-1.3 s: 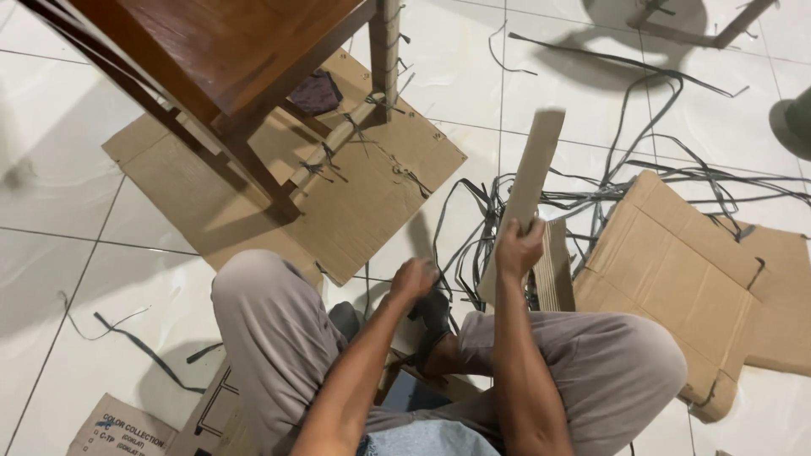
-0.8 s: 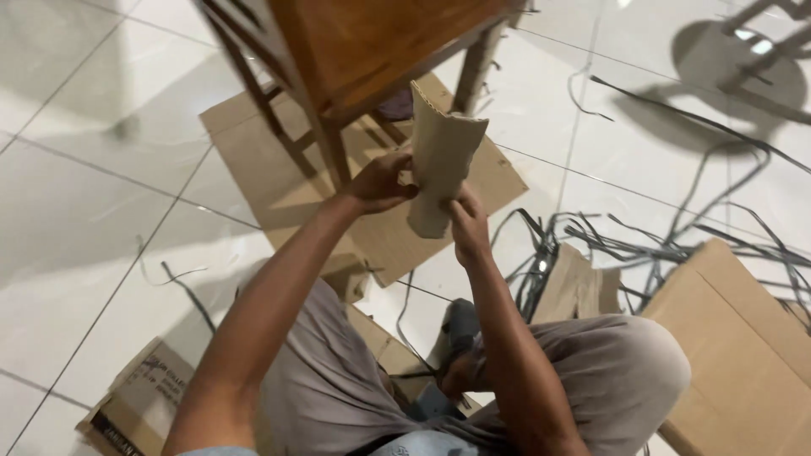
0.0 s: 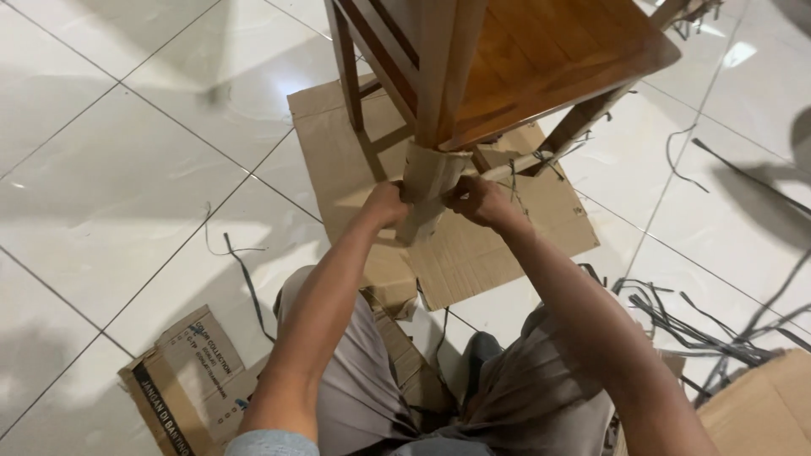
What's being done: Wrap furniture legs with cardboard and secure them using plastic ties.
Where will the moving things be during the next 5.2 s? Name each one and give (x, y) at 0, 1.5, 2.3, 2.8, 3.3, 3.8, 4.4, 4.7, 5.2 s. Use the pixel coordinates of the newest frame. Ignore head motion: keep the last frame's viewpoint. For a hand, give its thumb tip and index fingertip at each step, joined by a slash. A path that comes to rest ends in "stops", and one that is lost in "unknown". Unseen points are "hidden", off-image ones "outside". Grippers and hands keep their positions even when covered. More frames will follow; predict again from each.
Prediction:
brown cardboard strip: (427, 190) (421, 173) (414, 165) stops
stack of corrugated cardboard strips: (663, 368) (663, 368) (663, 368) (663, 368) (663, 368) (621, 338) (669, 337) (673, 328) (673, 328)
left hand: (404, 211)/(401, 207) (420, 196)/(400, 197) (433, 225)/(408, 218) (488, 268)/(475, 257) (506, 284)/(504, 269) (509, 285)/(510, 271) stops
right hand: (446, 201)/(452, 200) (439, 186)/(442, 167) (473, 214)/(480, 203) (499, 304)/(505, 299) (554, 337)/(563, 342) (566, 367)/(586, 371) (664, 366)/(676, 374) (578, 347)/(593, 345) (590, 331)/(618, 336)

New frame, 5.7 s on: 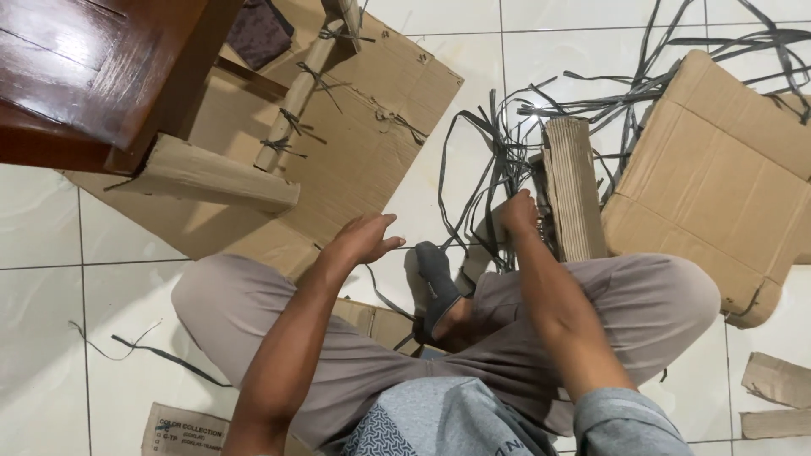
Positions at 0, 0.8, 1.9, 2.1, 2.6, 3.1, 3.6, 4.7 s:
brown cardboard strip: (215, 176) (215, 176) (215, 176) (215, 176) (215, 176) (215, 176) (215, 176) (279, 186)
black plastic tie: hidden (415, 196) (418, 169) (421, 171) (418, 174) (373, 168) (347, 165) (372, 103)
tangled bundle of black plastic ties: (498, 171) (459, 186) (470, 205) stops
left hand: (398, 241)/(394, 220) (392, 239)/(386, 216) (383, 239)/(373, 221) (381, 238)/(371, 221) (380, 236)/(366, 219) (370, 195)/(370, 201) (308, 168)/(324, 168) (299, 176)/(224, 201)
right hand: (509, 204)/(520, 199) (438, 220)/(442, 212) (426, 176)/(431, 167) (430, 183)/(437, 177) (427, 187)/(431, 185) (392, 176)/(392, 177) (374, 162)/(384, 168) (374, 113)/(385, 111)

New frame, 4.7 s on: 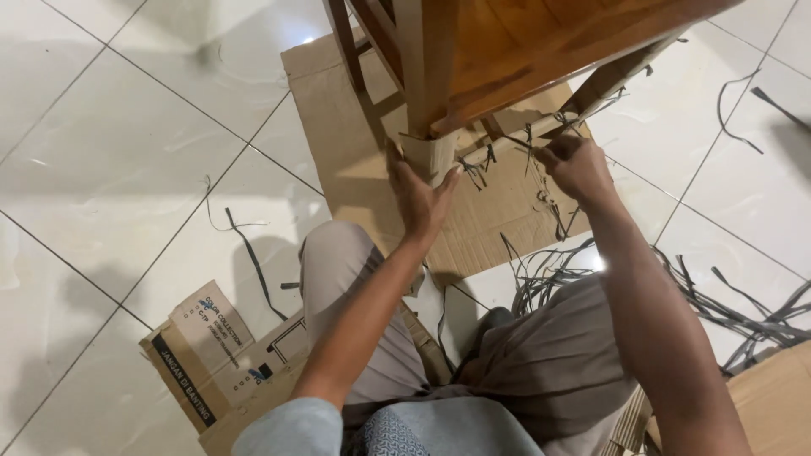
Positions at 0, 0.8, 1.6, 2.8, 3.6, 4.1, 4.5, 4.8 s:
brown cardboard strip: (428, 162) (431, 148) (426, 144) (430, 136) stops
black plastic tie: (532, 149) (496, 143) (458, 155) (424, 146) (431, 157) (428, 151) (430, 146) (430, 138)
left hand: (462, 159)/(395, 145) (457, 142)/(431, 107) (433, 149)/(425, 111) (415, 139)/(414, 140) (430, 152)/(428, 156) (420, 168)/(425, 161) (423, 157)/(425, 154) (425, 143)/(427, 142)
right hand: (530, 156)/(537, 161) (483, 130)/(483, 135) (414, 146)/(432, 144) (445, 140)/(443, 148) (439, 170)/(439, 171) (425, 143)/(426, 150) (436, 144)/(439, 149) (438, 145)/(434, 144)

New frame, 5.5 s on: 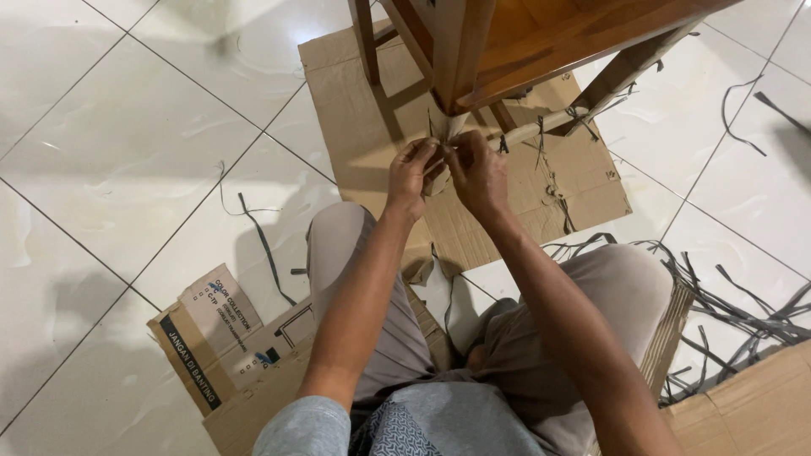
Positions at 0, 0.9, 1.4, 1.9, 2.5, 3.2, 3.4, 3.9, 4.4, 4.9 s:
black plastic tie: (444, 144) (442, 141) (446, 128) (447, 127) (444, 130) (438, 130) (437, 127) (437, 122) (446, 120) (439, 117)
left hand: (432, 143)/(435, 144) (440, 153)/(438, 139) (425, 134)/(428, 132) (422, 128)/(424, 127) (435, 146)/(437, 144) (404, 127)/(424, 135) (433, 127)/(433, 135) (432, 127)/(432, 133) (435, 128)/(433, 131) (433, 125)/(435, 126)
right hand: (446, 151)/(453, 148) (447, 147)/(443, 147) (466, 136)/(466, 132) (467, 141)/(471, 138) (447, 131)/(448, 135) (445, 136)/(445, 132) (444, 139)/(439, 134) (442, 138)/(441, 134) (447, 132)/(454, 132) (442, 137)/(441, 130)

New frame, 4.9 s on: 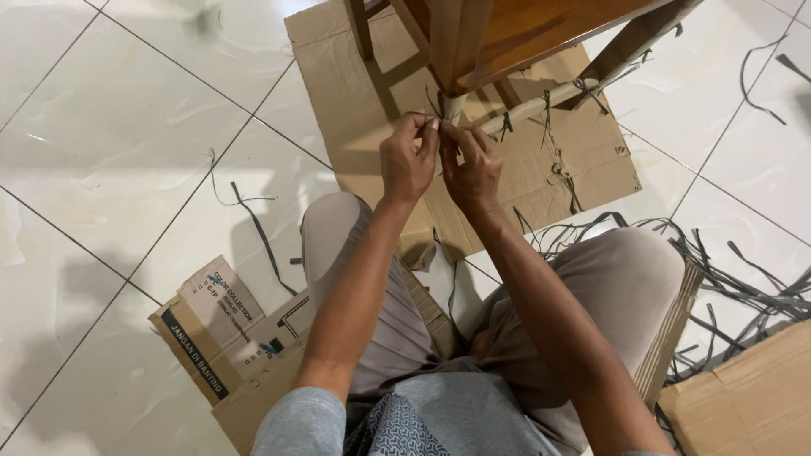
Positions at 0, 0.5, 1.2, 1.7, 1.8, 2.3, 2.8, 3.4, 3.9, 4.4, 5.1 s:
black plastic tie: (441, 118) (442, 116) (448, 117) (444, 117) (444, 117) (447, 125) (462, 137) stops
black plastic tie: (265, 239) (265, 239) (265, 239) (265, 239) (265, 239) (265, 239) (265, 239) (265, 239) (271, 238) (326, 235) (519, 187)
left hand: (434, 122)/(436, 123) (433, 122)/(442, 122) (435, 127)/(441, 122) (434, 124)/(436, 120) (433, 122)/(434, 120) (427, 120)/(429, 111) (411, 143)/(411, 139) (338, 232)/(325, 222) (319, 265)/(310, 264) (368, 207)/(363, 198) (435, 163)/(431, 154)
right hand: (444, 134)/(442, 127) (442, 129)/(441, 124) (449, 128)/(445, 127) (445, 129)/(448, 127) (446, 131)/(449, 130) (459, 142)/(462, 142) (443, 176)/(450, 178) (428, 237)/(428, 232) (431, 237)/(431, 234) (413, 205)/(415, 206) (519, 177)/(515, 176)

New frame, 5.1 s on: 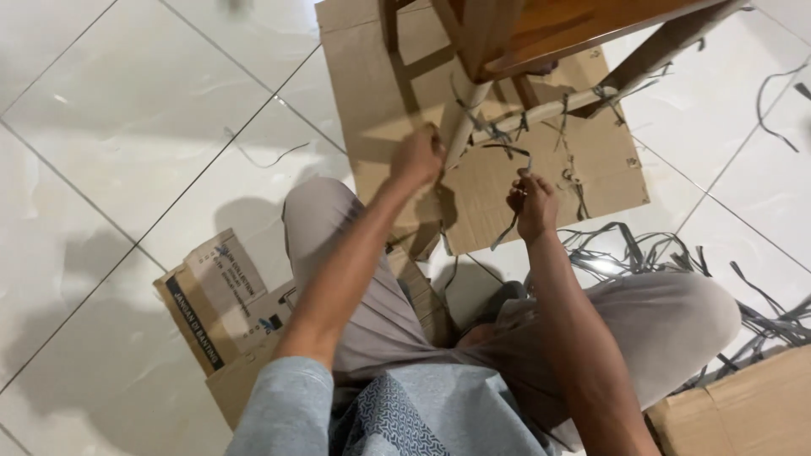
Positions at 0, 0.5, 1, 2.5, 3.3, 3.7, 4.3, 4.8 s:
black plastic tie: (526, 171) (533, 158) (508, 125) (469, 162) (469, 160) (463, 154) (470, 148) (474, 150)
left hand: (442, 150)/(439, 141) (446, 97)/(458, 97) (443, 87)/(443, 91) (459, 163)/(456, 161) (445, 163)/(449, 159) (433, 139)/(449, 147) (456, 149)/(452, 150) (453, 157)/(454, 155)
right hand: (525, 171)/(522, 170) (498, 131)/(494, 117) (481, 130)/(480, 126) (469, 156)/(472, 155) (465, 152)/(460, 150) stops

